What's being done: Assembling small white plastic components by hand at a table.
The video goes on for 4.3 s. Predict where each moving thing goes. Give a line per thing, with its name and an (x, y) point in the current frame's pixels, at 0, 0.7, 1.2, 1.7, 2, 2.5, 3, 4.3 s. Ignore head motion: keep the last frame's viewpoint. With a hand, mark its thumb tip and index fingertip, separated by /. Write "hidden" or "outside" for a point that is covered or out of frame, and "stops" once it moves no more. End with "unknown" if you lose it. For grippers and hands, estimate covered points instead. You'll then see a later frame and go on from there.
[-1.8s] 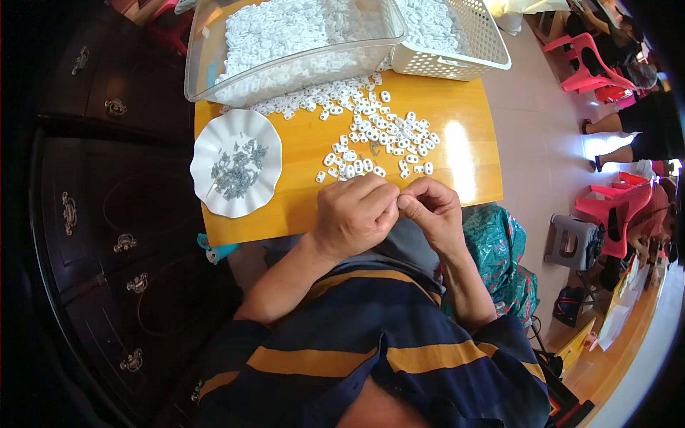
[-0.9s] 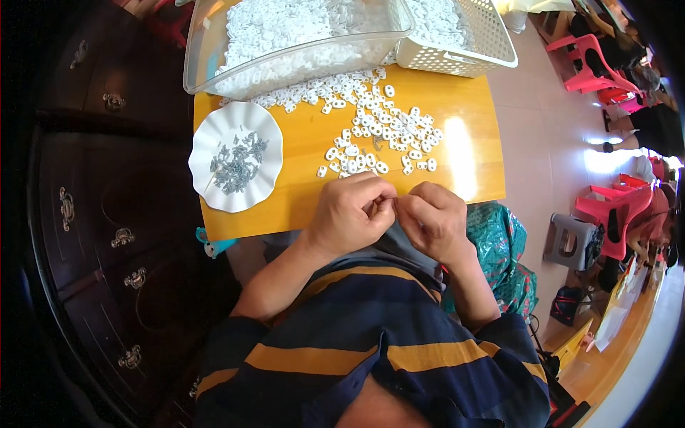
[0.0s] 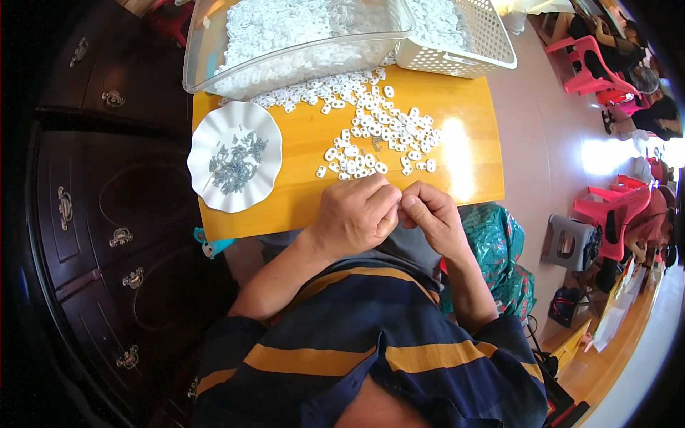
small white plastic shell: (430, 165) (430, 165) (429, 165) (431, 166) (431, 166) (431, 166) hidden (391, 220)
left hand: (387, 199)/(387, 201) (384, 208)/(384, 208) (383, 211)/(384, 211) (387, 213)/(384, 215) (387, 225)/(386, 224) (380, 241)/(377, 238) (370, 243)/(367, 242) (384, 237)/(385, 233)
right hand: (405, 199)/(401, 209) (427, 152)/(431, 149) (437, 164)/(436, 159) (395, 210)/(396, 211) (397, 214)/(393, 221) (438, 158)/(440, 153) (416, 153)/(420, 150) (399, 231)/(395, 223)

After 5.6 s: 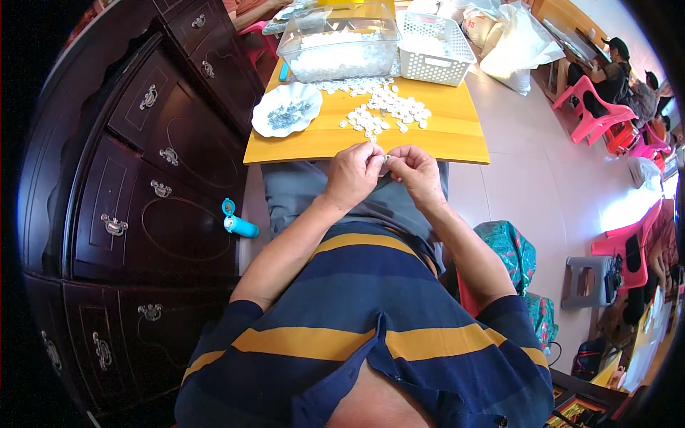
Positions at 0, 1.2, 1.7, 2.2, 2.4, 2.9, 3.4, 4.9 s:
small white plastic shell: (387, 158) (399, 149) (399, 151) (394, 153) (393, 153) (395, 152) (392, 154) (389, 157)
left hand: (379, 157)/(378, 155) (370, 125)/(365, 125) (367, 128)/(366, 125) (371, 158)/(374, 148) (372, 157)/(373, 148) (370, 153)/(371, 150) (367, 150)/(369, 148) (375, 160)/(379, 150)
right hand: (388, 161)/(388, 158) (402, 149)/(401, 146) (402, 149)/(401, 147) (397, 153)/(396, 151) (397, 153)/(395, 152) (398, 153)/(396, 150) (395, 154)/(394, 152) (391, 157)/(390, 156)

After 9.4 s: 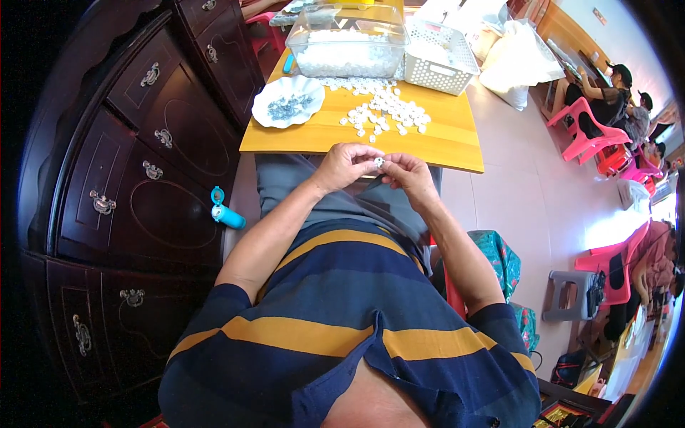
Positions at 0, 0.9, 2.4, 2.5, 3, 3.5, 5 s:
white plastic two-hole cover: (379, 162) (377, 163) (381, 163) (389, 162) (440, 144) stops
left hand: (376, 165)/(381, 157) (378, 170)/(377, 159) (384, 168)/(382, 160) (388, 169)/(385, 156) (390, 141)/(385, 126) (390, 138)/(386, 120) (387, 156)/(385, 155)
right hand: (385, 163)/(382, 164) (386, 159)/(378, 160) (390, 159)/(384, 168) (397, 157)/(393, 167) (444, 138)/(448, 143) (449, 139)/(454, 143) (403, 141)/(408, 141)

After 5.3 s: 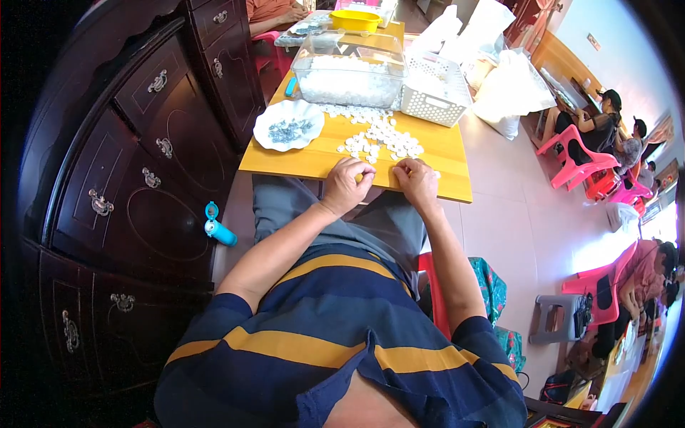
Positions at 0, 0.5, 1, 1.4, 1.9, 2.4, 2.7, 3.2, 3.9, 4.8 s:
small white plastic shell: hidden hidden (383, 175) (381, 178) (381, 177) (378, 178) (379, 179) (387, 177) (403, 170) (400, 171)
left hand: (370, 175)/(371, 173) (373, 168)/(375, 167) (375, 169)/(379, 169) (375, 170)/(377, 170) (375, 171)/(378, 172) (376, 174)/(378, 176) (376, 175)/(378, 175) (371, 166)/(372, 160) (382, 176)/(387, 165) (380, 168)/(385, 165)
right hand: (397, 170)/(402, 167) (395, 171)/(394, 170) (386, 176)/(386, 173) (385, 178)/(385, 175) (385, 179)/(384, 176) (382, 180)/(382, 178) (382, 180)/(382, 178) (391, 176)/(390, 174) (405, 171)/(406, 168) (403, 172)/(404, 170)

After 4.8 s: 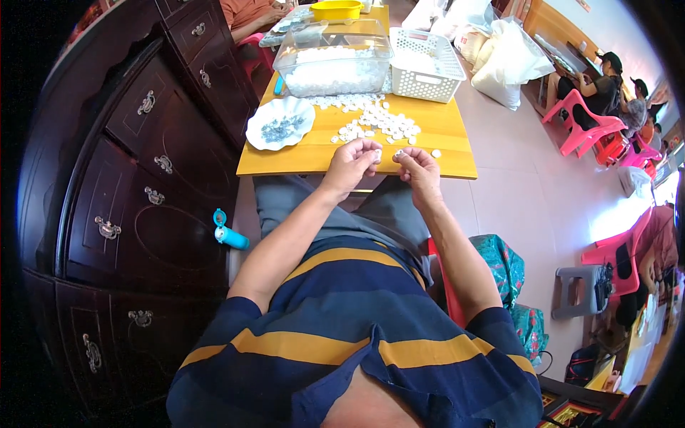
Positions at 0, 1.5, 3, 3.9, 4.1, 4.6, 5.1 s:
small white plastic shell: (398, 154) (384, 164) hidden hidden hidden hidden hidden
white plastic two-hole cover: (378, 154) (376, 160) (377, 166) stops
left hand: (377, 153)/(381, 150) (374, 163)/(378, 155) (376, 166)/(378, 160) (377, 175)/(375, 164) (378, 176)/(376, 165) (378, 175)/(375, 167) (375, 172)/(372, 170)
right hand: (401, 154)/(402, 153) (385, 165)/(386, 163) (382, 168)/(380, 169) (382, 166)/(378, 170) stops

